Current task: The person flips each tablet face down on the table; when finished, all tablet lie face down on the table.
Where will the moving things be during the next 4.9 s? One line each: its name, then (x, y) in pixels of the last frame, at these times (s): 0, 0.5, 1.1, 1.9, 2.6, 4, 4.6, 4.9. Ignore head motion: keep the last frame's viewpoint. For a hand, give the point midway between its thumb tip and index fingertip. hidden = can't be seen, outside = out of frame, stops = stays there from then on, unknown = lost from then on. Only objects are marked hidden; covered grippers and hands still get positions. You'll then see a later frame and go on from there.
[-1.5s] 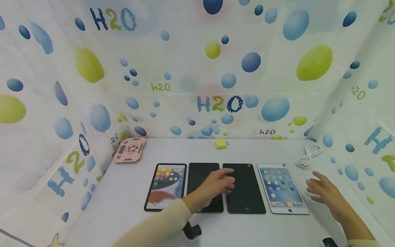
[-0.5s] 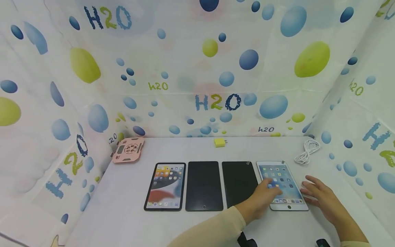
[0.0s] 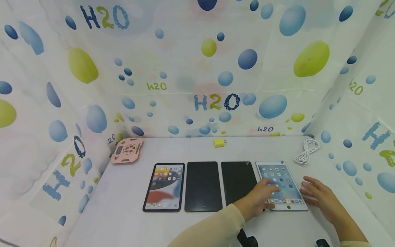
white and gold tablet: (281, 185) (282, 186) (283, 179) (273, 177) (272, 175) (280, 181) (280, 184) (280, 185)
left hand: (271, 184) (270, 183) (269, 183) (274, 175) (270, 175) (264, 186) (265, 190) (269, 190)
right hand: (298, 179) (298, 179) (296, 170) (277, 176) (272, 178) (288, 190) (289, 194) (289, 195)

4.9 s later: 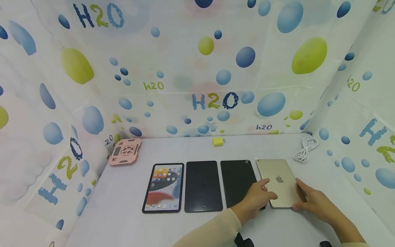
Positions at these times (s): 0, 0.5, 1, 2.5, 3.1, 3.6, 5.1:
left hand: (269, 189) (270, 190) (230, 180) (233, 185) (238, 179) (238, 178) (231, 183)
right hand: (289, 193) (289, 194) (268, 180) (252, 181) (244, 187) (239, 186) (249, 188)

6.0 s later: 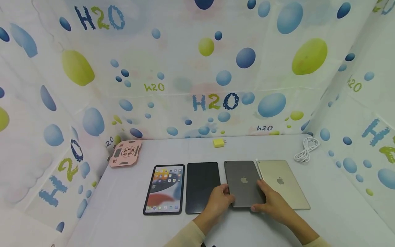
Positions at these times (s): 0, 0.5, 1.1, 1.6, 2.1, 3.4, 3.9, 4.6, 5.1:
black and dark gray tablet: (204, 187) (204, 187) (204, 187) (204, 187) (204, 187) (204, 188) (204, 186) (198, 182) (195, 180)
left hand: (228, 191) (228, 190) (229, 187) (231, 191) (204, 186) (189, 185) (191, 187) (193, 182) (194, 183)
right hand: (249, 193) (248, 196) (248, 198) (249, 199) (238, 188) (214, 189) (215, 187) (201, 188) (194, 185)

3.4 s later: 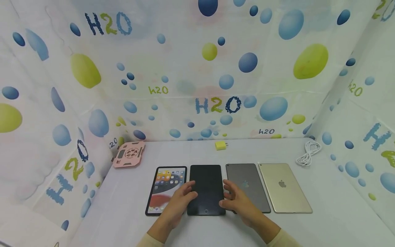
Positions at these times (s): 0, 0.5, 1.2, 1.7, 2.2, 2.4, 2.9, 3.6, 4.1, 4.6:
black and dark gray tablet: (206, 189) (206, 188) (200, 183) (197, 181) (196, 181) (196, 181) (196, 179) (200, 176) (204, 179) (207, 184)
left hand: (191, 187) (193, 188) (195, 183) (196, 184) (192, 182) (191, 182) (189, 181) (183, 182) (186, 186) (188, 191)
right hand: (216, 190) (216, 188) (203, 189) (196, 186) (193, 185) (192, 184) (188, 184) (194, 188) (202, 190) (207, 191)

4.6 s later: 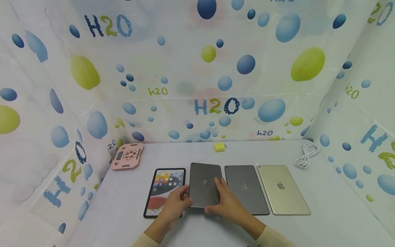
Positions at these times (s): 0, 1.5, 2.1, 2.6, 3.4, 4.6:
left hand: (187, 193) (191, 196) (175, 194) (148, 192) (145, 193) (158, 191)
right hand: (206, 193) (208, 191) (196, 186) (176, 191) (171, 192) (173, 188)

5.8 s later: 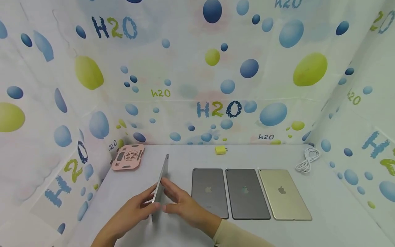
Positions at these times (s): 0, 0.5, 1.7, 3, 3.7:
gray tablet with colorful screen: (160, 184) (164, 183) (167, 185) (170, 192) (170, 192)
left hand: (155, 193) (148, 185) (145, 191) (146, 199) (147, 199)
right hand: (157, 192) (153, 198) (171, 193) (173, 190) (176, 187)

